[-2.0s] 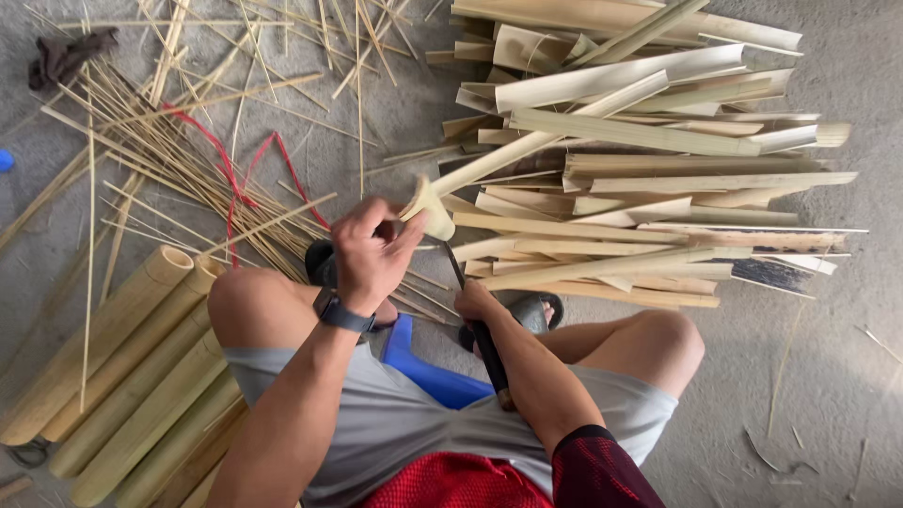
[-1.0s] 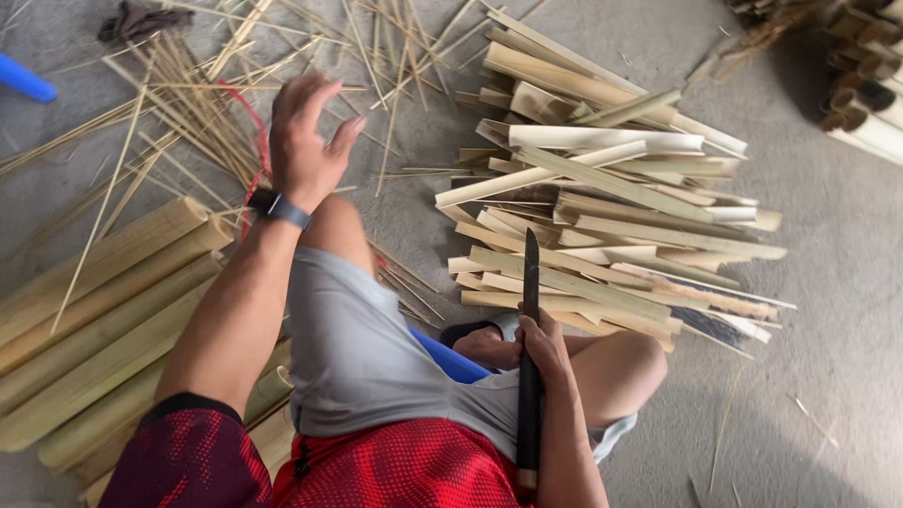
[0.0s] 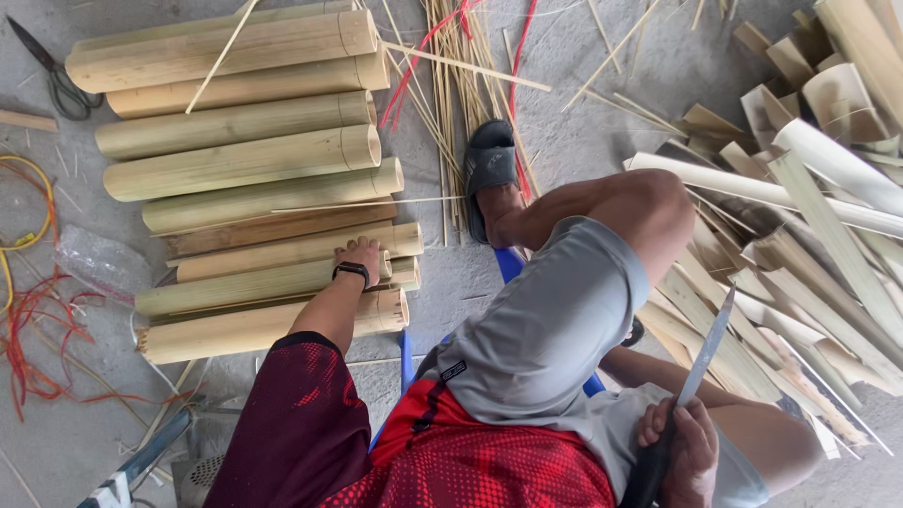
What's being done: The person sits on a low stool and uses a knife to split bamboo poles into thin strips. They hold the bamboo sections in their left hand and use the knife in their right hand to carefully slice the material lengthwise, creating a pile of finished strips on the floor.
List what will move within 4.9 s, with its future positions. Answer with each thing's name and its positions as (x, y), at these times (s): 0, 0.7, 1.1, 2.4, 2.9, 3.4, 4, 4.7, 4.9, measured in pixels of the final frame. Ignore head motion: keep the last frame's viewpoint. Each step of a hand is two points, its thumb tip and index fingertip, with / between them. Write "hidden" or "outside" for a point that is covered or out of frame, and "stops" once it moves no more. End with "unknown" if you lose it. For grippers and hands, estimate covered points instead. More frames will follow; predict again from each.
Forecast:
long black-handled knife: (677, 409) (671, 413) (685, 453) (636, 431) (561, 464) outside stops
split bamboo tube: (261, 285) (541, 198) outside outside outside outside outside outside (896, 314)
left hand: (371, 270)/(372, 247) (512, 187)/(522, 110) (725, 217)/(845, 142) outside unknown
right hand: (682, 412)/(671, 402) (671, 415)/(661, 400) (721, 432)/(691, 398) (594, 405)/(605, 352) (512, 407)/(511, 393) (767, 399)/(748, 374) (669, 398)/(622, 381) (693, 452)/(688, 444) (682, 456)/(685, 455)

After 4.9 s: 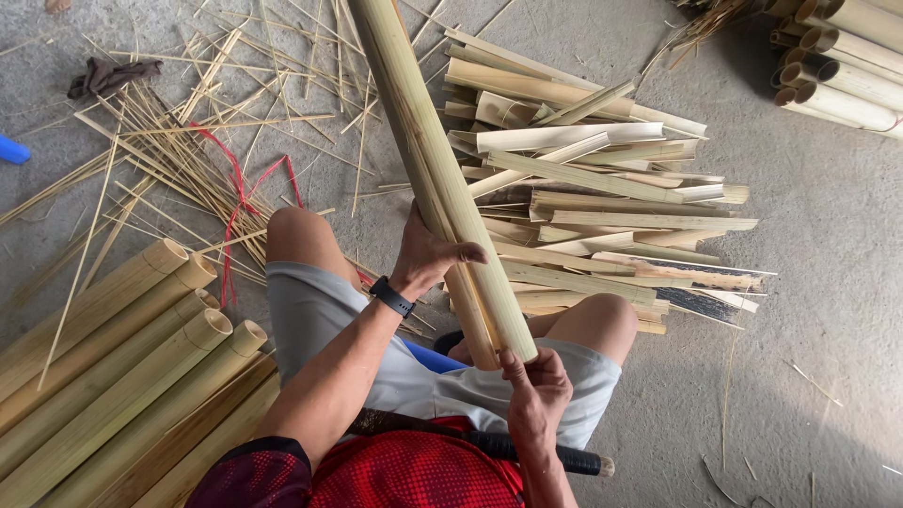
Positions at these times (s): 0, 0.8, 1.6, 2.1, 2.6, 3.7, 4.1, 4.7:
long black-handled knife: (463, 439) (463, 439) (463, 439) (463, 439) (463, 439) (487, 405) (502, 333) (446, 287)
split bamboo tube: (437, 190) (445, 178) (395, 238) (443, 330) stops
greenish bamboo slat: hidden (675, 281) (556, 279) (496, 214) (397, 168) (398, 217) (407, 232) (414, 235)
left hand: (479, 262)/(451, 194) (482, 268)/(448, 180) (430, 260)/(405, 208) (437, 402)/(430, 361) (296, 96)/(295, 73) (396, 196)/(392, 184) (415, 228)/(416, 219) (422, 245)/(426, 226)
right hand: (510, 353)/(518, 353) (670, 385)/(668, 383) (611, 375)/(610, 372) (588, 360)/(588, 353) (557, 314)/(550, 309) (484, 400)/(490, 402) (494, 274)/(480, 238) (433, 282)/(436, 222)

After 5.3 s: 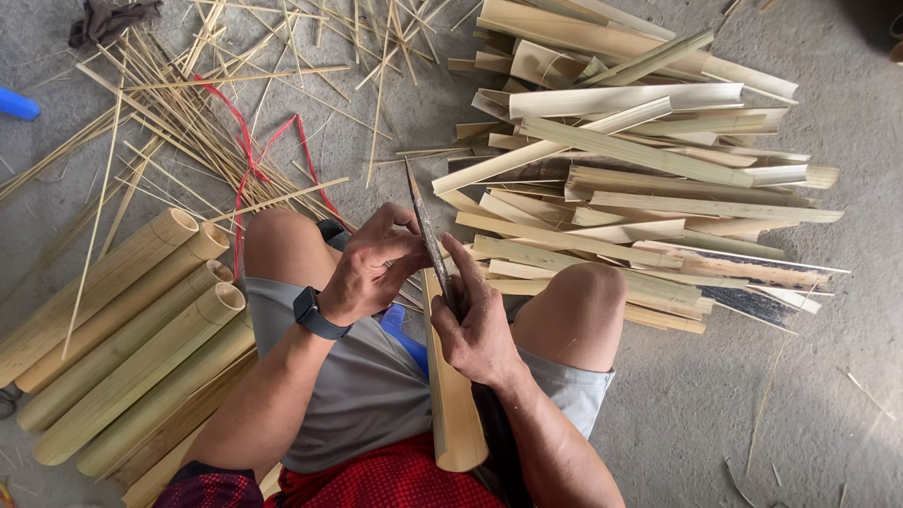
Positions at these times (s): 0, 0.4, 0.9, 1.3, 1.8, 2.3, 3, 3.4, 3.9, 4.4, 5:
left hand: (430, 259)/(437, 248) (427, 268)/(435, 255) (424, 260)/(428, 249) (425, 255)/(424, 247) (433, 262)/(434, 255) (435, 263)/(441, 250) (415, 258)/(415, 248) (420, 258)/(421, 246) (424, 261)/(429, 251) (421, 270)/(422, 258) (416, 257)/(417, 246)

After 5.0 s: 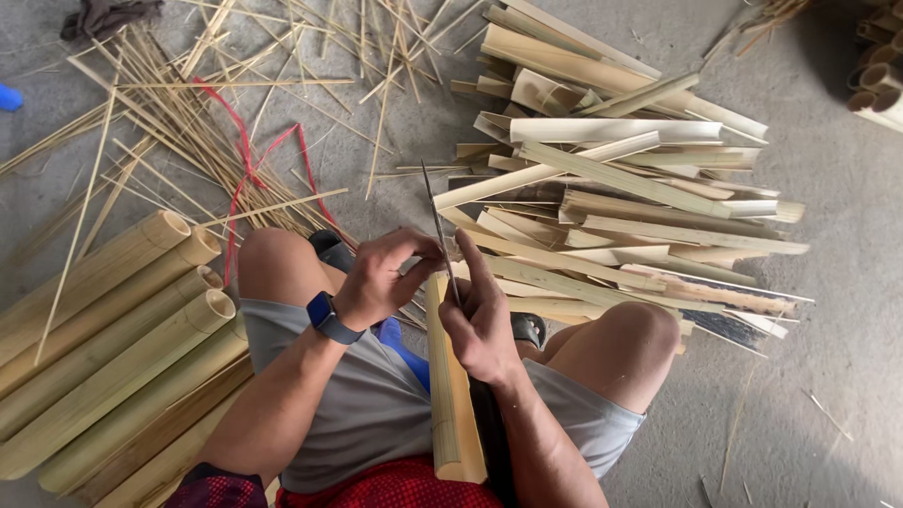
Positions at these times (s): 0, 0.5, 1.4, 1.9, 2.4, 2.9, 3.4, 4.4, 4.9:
long black-handled knife: (463, 317) (459, 322) (463, 325) (463, 321) (504, 352) (497, 354) (506, 350) (518, 385) (512, 374)
split bamboo tube: (451, 384) (451, 384) (451, 384) (451, 384) (451, 384) (451, 384) (451, 384) (434, 249) (435, 247)
greenish bamboo slat: (439, 258) (433, 264) (440, 254) (412, 234) (346, 171) hidden hidden hidden hidden
left hand: (435, 261)/(438, 250) (432, 265)/(437, 256) (432, 267)/(430, 246) (368, 237)/(343, 236) (278, 173)/(257, 170) (734, 179)/(773, 167) (440, 489)/(477, 421) (456, 262)/(436, 242) (446, 264)/(445, 250)
right hand: (448, 311)/(466, 234) (446, 315)/(464, 235) (440, 281)/(442, 237) (443, 276)/(471, 225) (494, 291)/(513, 270) (494, 296)/(509, 279) (497, 290)/(513, 273) (485, 336)/(498, 274) (488, 301)/(489, 248)

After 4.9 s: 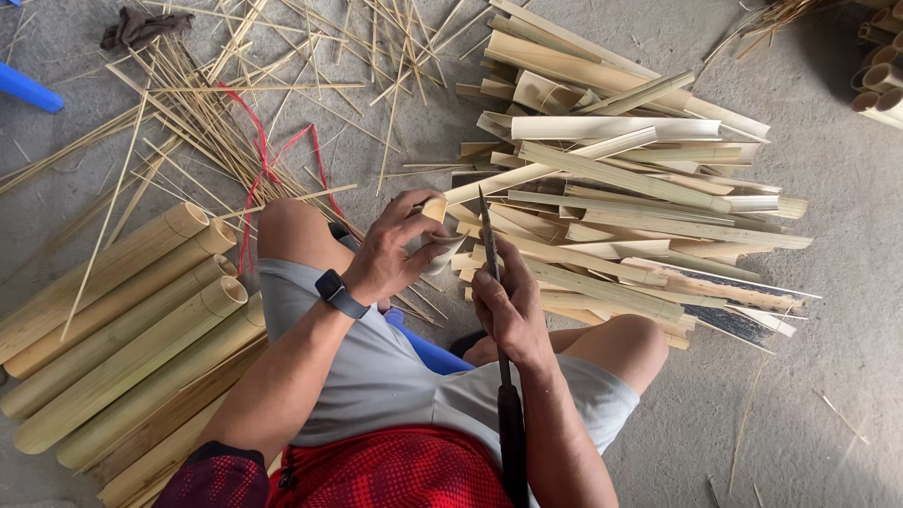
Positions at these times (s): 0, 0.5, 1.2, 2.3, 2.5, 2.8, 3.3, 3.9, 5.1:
long black-handled knife: (502, 353) (479, 350) (473, 352) (504, 373) (485, 372) (478, 366) (505, 375) (482, 312) (470, 302)
split bamboo tube: (433, 233) (432, 235) (425, 238) (452, 348) stops
narrow curved bamboo slat: hidden hidden (456, 230) (500, 252) (470, 252) (468, 256) (422, 200) (452, 209) (447, 210)
left hand: (443, 249)/(441, 234) (448, 243)/(442, 229) (431, 238)/(423, 223) (428, 393)/(432, 280) (472, 275)/(463, 231) (478, 282)/(474, 232) (421, 173)/(423, 158) (447, 215)/(454, 201) (445, 216)/(454, 203)
right hand: (481, 281)/(484, 234) (456, 286)/(479, 222) (451, 290)/(470, 229) (484, 292)/(487, 281) (456, 293)/(456, 280) (446, 287)/(456, 270) (486, 311)/(488, 273) (462, 257)/(474, 201) (453, 258)/(463, 201)

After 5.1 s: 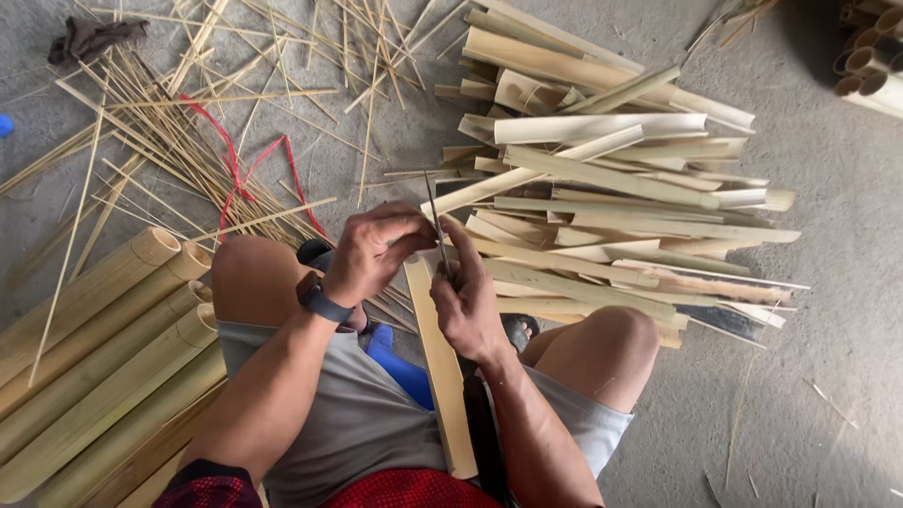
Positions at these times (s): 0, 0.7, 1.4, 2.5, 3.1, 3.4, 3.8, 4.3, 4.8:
long black-handled knife: (460, 332) (471, 337) (460, 334) (461, 332) (463, 330) (464, 330) (462, 333) (455, 335) (473, 345)
narrow curved bamboo slat: (430, 237) (439, 237) (431, 250) (440, 231) (437, 249) (440, 253) (438, 251) (440, 230) (310, 168)
left hand: (429, 243)/(437, 231) (433, 239)/(433, 228) (431, 252)/(438, 242) (428, 229)/(426, 221) (436, 251)/(438, 242) (441, 257)/(437, 240) (433, 259)/(433, 245) (426, 226)/(423, 217) (299, 170)/(271, 163)
right hand: (440, 286)/(447, 223) (454, 295)/(468, 226) (444, 298)/(463, 227) (441, 270)/(456, 227) (448, 293)/(478, 218) (448, 290)/(470, 219) (447, 283)/(470, 225) (436, 267)/(462, 229) (461, 269)/(490, 240)

